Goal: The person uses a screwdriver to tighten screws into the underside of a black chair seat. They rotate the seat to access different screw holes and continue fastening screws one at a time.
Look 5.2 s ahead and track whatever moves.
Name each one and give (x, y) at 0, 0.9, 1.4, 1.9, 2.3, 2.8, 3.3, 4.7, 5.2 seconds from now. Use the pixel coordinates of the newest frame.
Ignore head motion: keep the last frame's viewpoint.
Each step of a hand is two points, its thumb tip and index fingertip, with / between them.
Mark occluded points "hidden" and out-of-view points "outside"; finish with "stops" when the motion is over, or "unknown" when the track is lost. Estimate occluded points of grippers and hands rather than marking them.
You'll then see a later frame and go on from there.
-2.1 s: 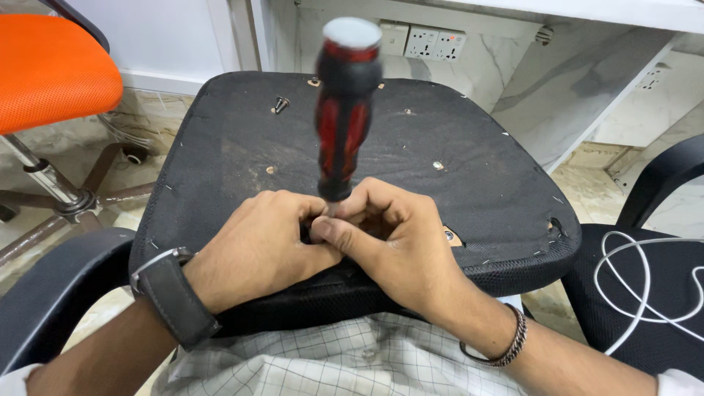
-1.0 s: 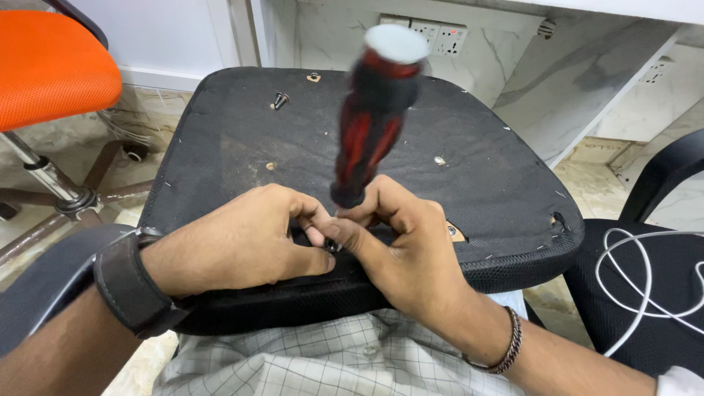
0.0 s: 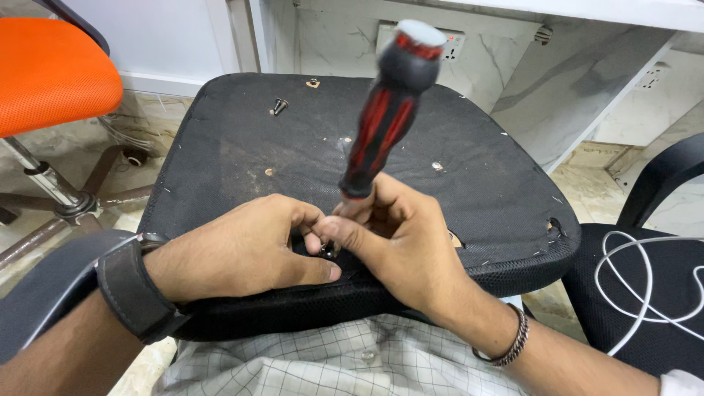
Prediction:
red and black screwdriver: (377, 134) (369, 138) (349, 129) (281, 117) (360, 115) (374, 127) (384, 132) (374, 126) (387, 134)
left hand: (336, 276)/(301, 261) (347, 276)/(315, 259) (347, 276)/(318, 263) (334, 273)/(307, 257) (339, 237)/(326, 228) (334, 253)/(329, 247) (332, 243)/(329, 252) (352, 255)/(312, 256) (349, 257)/(310, 254)
right hand: (332, 226)/(336, 216) (325, 225)/(328, 214) (329, 225)/(320, 212) (319, 230)/(327, 209) (328, 227)/(328, 207) (336, 202)/(345, 210) (329, 204)/(334, 215) (334, 187)/(343, 130) (333, 189)/(342, 154)

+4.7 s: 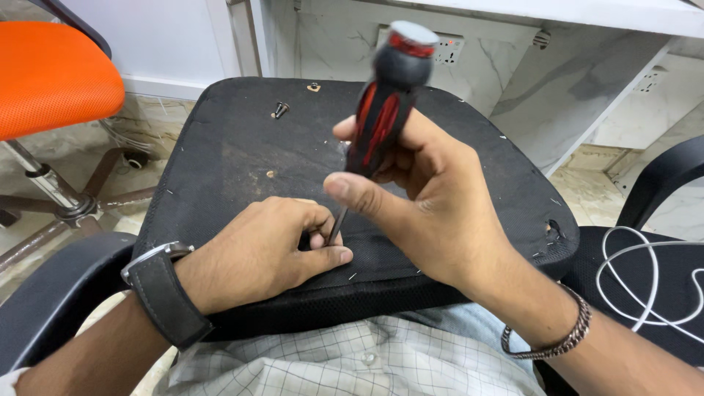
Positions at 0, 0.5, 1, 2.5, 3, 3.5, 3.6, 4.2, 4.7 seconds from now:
red and black screwdriver: (376, 130) (388, 137) (361, 132) (342, 142) (349, 139) (324, 151) (333, 157) (376, 142) (314, 171)
left hand: (352, 257)/(313, 258) (350, 259)/(311, 256) (357, 265)/(325, 251) (347, 248)/(332, 224) (342, 250)/(335, 225) (341, 252)/(334, 229) (341, 254)/(340, 227) (337, 250)/(333, 229) (334, 263)/(322, 245)
right hand: (336, 189)/(346, 134) (335, 192)/(344, 157) (340, 192)/(347, 142) (324, 232)/(322, 224) (322, 230)/(324, 222) (318, 237)/(325, 224) (319, 236)/(329, 230) (326, 230)/(336, 213) (319, 240)/(312, 238)

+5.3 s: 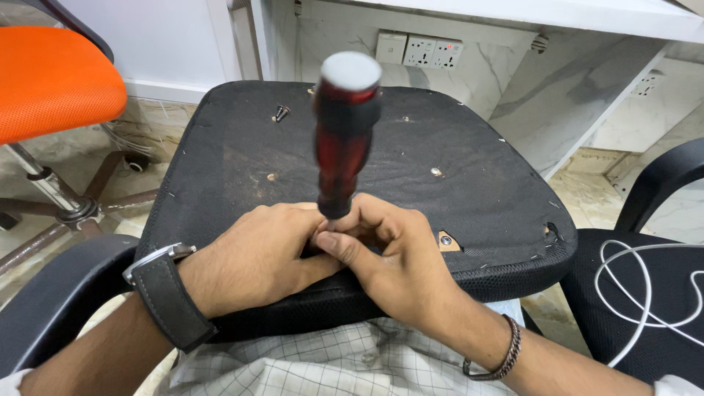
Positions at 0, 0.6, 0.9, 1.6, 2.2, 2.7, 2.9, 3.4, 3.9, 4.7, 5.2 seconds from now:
red and black screwdriver: (341, 152) (293, 156) (344, 139) (347, 158) (364, 145) (351, 138) (364, 138) (355, 134) (368, 140) (256, 185) (298, 133)
left hand: (342, 263)/(331, 245) (334, 264)/(311, 260) (342, 260)/(323, 247) (346, 257)/(335, 247) (345, 259)/(332, 245) (350, 259)/(330, 250) (347, 258)/(331, 245) (350, 259)/(330, 248) (351, 259)/(323, 252) (337, 264)/(331, 244) (335, 260)/(308, 250)
right hand: (323, 241)/(323, 239) (318, 242)/(323, 232) (329, 232)/(322, 242) (323, 243)/(318, 233) (324, 239)/(322, 215) (328, 233)/(321, 237) (329, 234)/(329, 217) (329, 229)/(317, 233) (329, 233)/(327, 220) (315, 249)/(326, 235) (317, 238)/(320, 220)

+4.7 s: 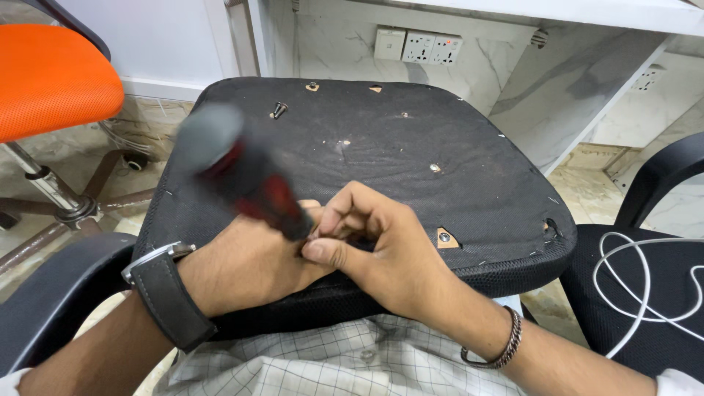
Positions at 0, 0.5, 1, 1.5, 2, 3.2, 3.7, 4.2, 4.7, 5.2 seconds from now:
red and black screwdriver: (253, 185) (295, 132) (361, 132) (402, 140) (446, 194) (395, 151) (400, 148) (459, 120) (500, 84) (475, 94)
dark metal screw: hidden hidden hidden hidden hidden hidden (332, 256) (342, 237) (235, 161) (261, 140)
left hand: (335, 264)/(329, 243) (333, 259)/(306, 250) (339, 259)/(323, 243) (344, 261)/(323, 247) (341, 264)/(328, 244) (340, 260)/(331, 241) (328, 265)/(322, 254) (345, 243)/(341, 232) (249, 169)/(233, 158) (258, 110)/(257, 97)
right hand: (312, 249)/(324, 235) (314, 237)/(317, 219) (329, 229)/(327, 227) (331, 224)/(337, 214) (344, 212)/(353, 220) (330, 216)/(342, 225) (332, 209)/(346, 220) (370, 171)/(377, 181) (441, 121)/(446, 125) (441, 122)/(444, 134)

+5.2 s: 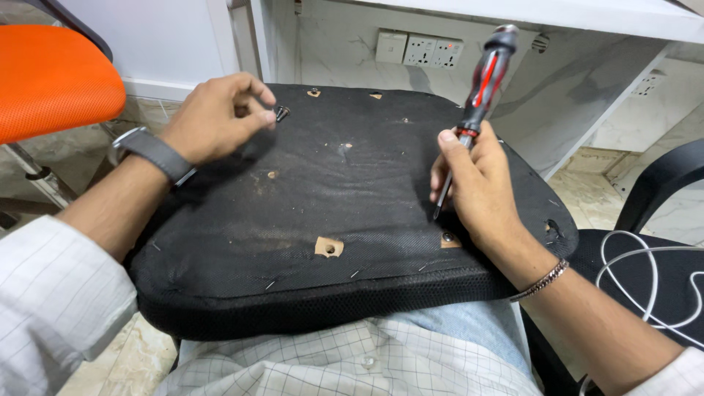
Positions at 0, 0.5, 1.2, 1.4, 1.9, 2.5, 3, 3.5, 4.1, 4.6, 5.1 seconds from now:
red and black screwdriver: (479, 105) (482, 98) (526, 148) (535, 176) (539, 206) (513, 127) (507, 112) (498, 109) (481, 105) (502, 111) (487, 104)
black chair seat: (350, 198) (348, 198) (342, 194) (336, 205) (342, 210) (347, 215) stops
dark metal screw: (282, 142) (317, 121) stops
left hand: (268, 118)/(267, 105) (216, 151)/(171, 133) (212, 140)/(177, 136) (214, 138)/(187, 134) (230, 122)/(217, 118) (427, 191)/(421, 179) (433, 214)/(433, 199) (438, 211)/(436, 200) (443, 207)/(438, 201) stops
right hand: (445, 131)/(448, 143) (477, 135)/(493, 147) (523, 170)/(539, 181) (535, 205)/(558, 218) (546, 243)/(570, 261) (510, 152)/(507, 177) (462, 159)/(464, 157) (456, 164)/(463, 164) (454, 170)/(456, 178) (460, 166)/(470, 173) (456, 171)/(457, 171)

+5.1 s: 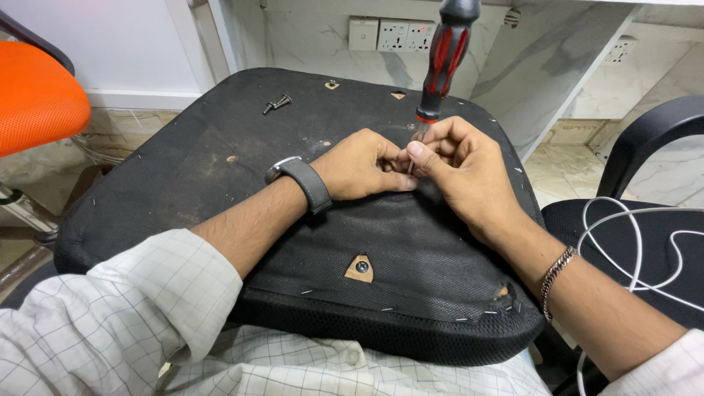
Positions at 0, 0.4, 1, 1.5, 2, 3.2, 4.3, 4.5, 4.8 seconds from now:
red and black screwdriver: (439, 77) (452, 80) (441, 75) (474, 80) (457, 79) (437, 78) (454, 76) (440, 72) (447, 74)
left hand: (411, 186)/(410, 180) (414, 188)/(406, 182) (416, 186)/(408, 179) (416, 185)/(413, 178) (414, 187)/(404, 181) (415, 185)/(404, 180) (418, 184)/(399, 182) stops
right hand: (415, 147)/(417, 147) (416, 146)/(421, 154) (417, 146)/(416, 150) (416, 148)/(418, 152) (410, 151)/(420, 153) (408, 149)/(396, 155) (418, 145)/(416, 152) (418, 143)/(408, 151) (417, 145)/(414, 151)

